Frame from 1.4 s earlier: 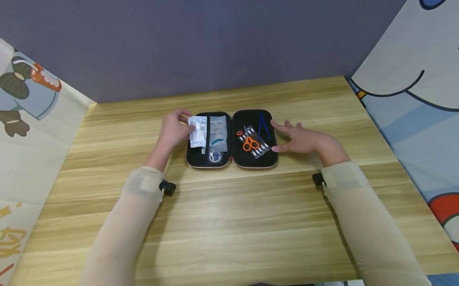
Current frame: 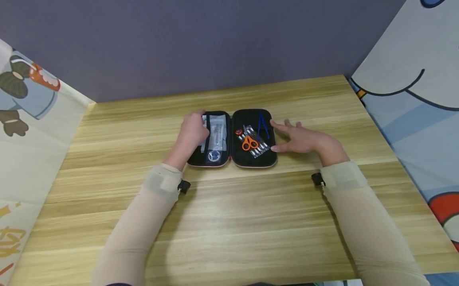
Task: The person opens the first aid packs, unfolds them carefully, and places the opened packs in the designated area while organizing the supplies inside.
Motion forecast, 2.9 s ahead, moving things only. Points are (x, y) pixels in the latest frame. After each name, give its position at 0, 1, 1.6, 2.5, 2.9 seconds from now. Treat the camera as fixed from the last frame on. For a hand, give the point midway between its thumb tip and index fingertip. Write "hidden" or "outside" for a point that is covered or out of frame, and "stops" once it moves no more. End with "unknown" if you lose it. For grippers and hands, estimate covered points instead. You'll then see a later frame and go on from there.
white sealed packet: (214, 133) (214, 122) (214, 122) hidden hidden
orange-handled scissors: (249, 141) (249, 141) (253, 144) (259, 129) (262, 127)
left hand: (204, 120) (252, 142) (255, 134) (257, 135) (259, 132)

